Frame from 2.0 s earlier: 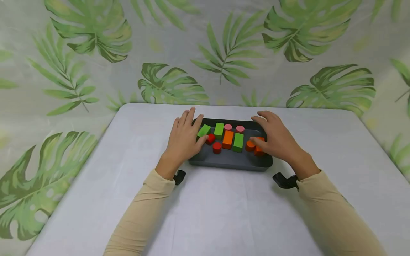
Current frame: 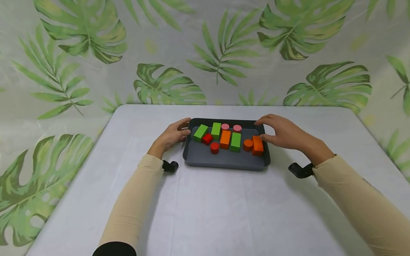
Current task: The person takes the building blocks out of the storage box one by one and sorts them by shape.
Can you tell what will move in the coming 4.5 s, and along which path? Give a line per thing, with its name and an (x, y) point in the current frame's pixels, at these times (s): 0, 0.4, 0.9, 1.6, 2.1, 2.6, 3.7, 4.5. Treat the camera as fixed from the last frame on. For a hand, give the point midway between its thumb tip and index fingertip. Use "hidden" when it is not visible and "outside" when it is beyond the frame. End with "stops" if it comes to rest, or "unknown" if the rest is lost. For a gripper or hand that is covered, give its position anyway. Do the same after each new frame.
green rectangular block: (201, 133) (201, 133) (201, 133) (199, 133) (198, 133) (202, 129) (266, 118) (277, 127)
right hand: (260, 132) (239, 126) (209, 127) (201, 131) (201, 131) (203, 128) (266, 117) (278, 127)

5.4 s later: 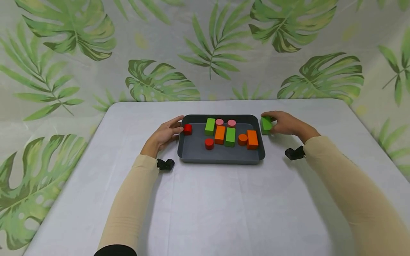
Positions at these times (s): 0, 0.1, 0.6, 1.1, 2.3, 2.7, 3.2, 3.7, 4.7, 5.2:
orange rectangular block: (252, 139) (252, 139) (252, 139) (252, 139) (252, 139) (252, 139) (251, 139) (251, 136) (280, 118) (283, 122)
right hand: (268, 124) (267, 125) (266, 125) (266, 124) (251, 134) (250, 137) (250, 138) (251, 135) (280, 118) (284, 120)

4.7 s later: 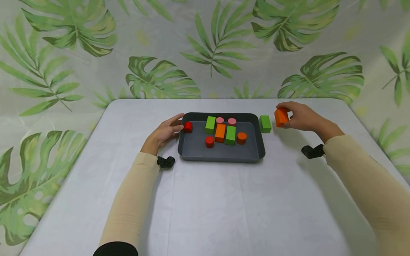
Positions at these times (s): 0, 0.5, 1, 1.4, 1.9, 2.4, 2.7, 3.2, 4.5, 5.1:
orange rectangular block: (281, 117) (283, 120) (281, 123) (280, 124) stops
right hand: (281, 117) (284, 119) (283, 121) (281, 123) (279, 125) (279, 116) (277, 107) (244, 121) (230, 134) (231, 131)

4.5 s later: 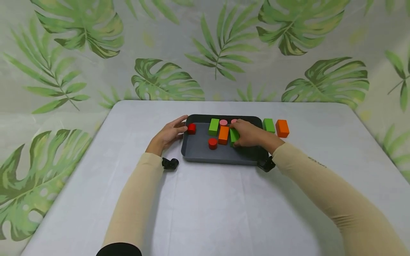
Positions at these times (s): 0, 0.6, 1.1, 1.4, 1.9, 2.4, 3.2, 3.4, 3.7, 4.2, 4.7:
green rectangular block: (234, 137) (235, 134) (251, 123) (264, 118) (290, 117) (299, 119) (297, 127) stops
right hand: (233, 136) (234, 133) (250, 123) (263, 119) (289, 118) (297, 120) (297, 127) (296, 128) (296, 128) (281, 116) (251, 115)

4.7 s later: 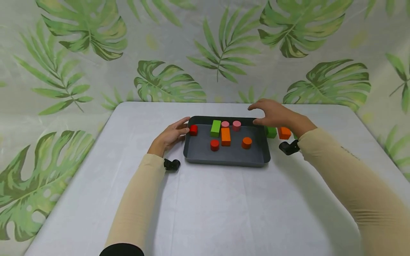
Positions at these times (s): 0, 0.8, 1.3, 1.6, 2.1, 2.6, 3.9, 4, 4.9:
orange rectangular block: (226, 137) (226, 137) (225, 136) (224, 137) (225, 137) (230, 131) (315, 121) (319, 121) (316, 126)
right hand: (252, 117) (226, 136) (226, 136) (225, 136) (225, 136) (230, 130) (315, 121) (319, 121) (318, 126)

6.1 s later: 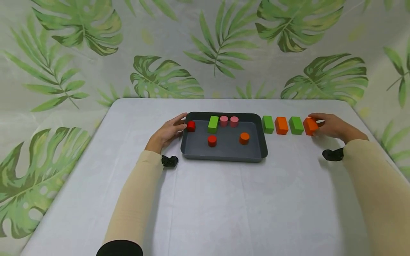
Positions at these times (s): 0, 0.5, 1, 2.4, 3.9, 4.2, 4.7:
green rectangular block: (213, 124) (213, 124) (213, 124) (213, 124) (214, 122) (222, 120) (238, 119)
right hand: (312, 125) (310, 112) (267, 106) (215, 122) (215, 121) (224, 120) (239, 119)

